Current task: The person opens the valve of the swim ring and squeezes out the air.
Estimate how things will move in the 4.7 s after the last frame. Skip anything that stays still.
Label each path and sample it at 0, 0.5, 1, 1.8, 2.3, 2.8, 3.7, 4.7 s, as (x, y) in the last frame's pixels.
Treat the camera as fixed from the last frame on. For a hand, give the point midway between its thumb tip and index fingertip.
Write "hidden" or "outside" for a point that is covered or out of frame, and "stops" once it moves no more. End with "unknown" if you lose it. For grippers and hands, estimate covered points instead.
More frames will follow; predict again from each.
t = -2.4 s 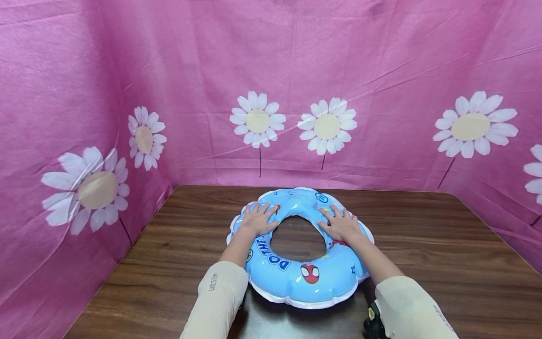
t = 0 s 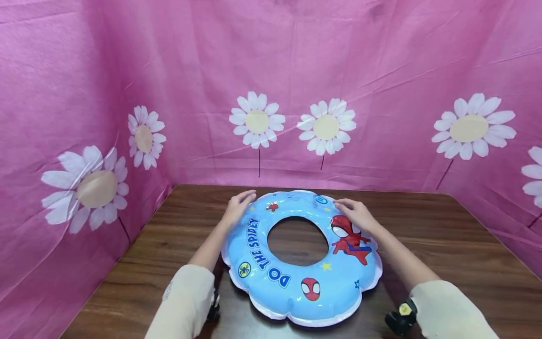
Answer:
blue Spider-Man swim ring: (301, 252) (300, 253) (300, 253) (299, 253) (295, 255) (295, 255) (293, 240) (293, 237)
left hand: (262, 195) (296, 295) (295, 305) (296, 305) (290, 298) (269, 223) (263, 212) unknown
right hand: (340, 206) (322, 284) (320, 296) (318, 296) (323, 289) (339, 225) (330, 217) (328, 221)

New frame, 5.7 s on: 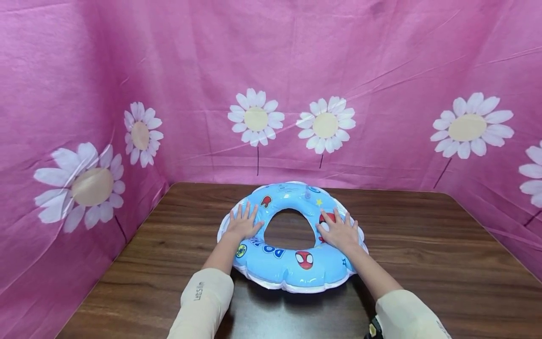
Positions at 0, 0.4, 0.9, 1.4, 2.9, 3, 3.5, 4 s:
blue Spider-Man swim ring: hidden hidden hidden (292, 234) (294, 252) stops

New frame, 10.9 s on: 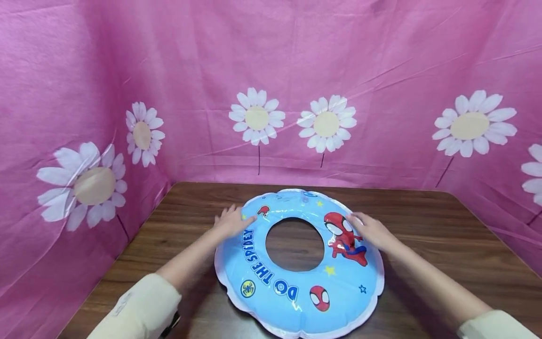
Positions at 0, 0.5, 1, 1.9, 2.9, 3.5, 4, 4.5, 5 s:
left hand: (254, 212) (274, 202) (277, 205) unknown
right hand: (356, 216) (321, 199) (318, 206) unknown

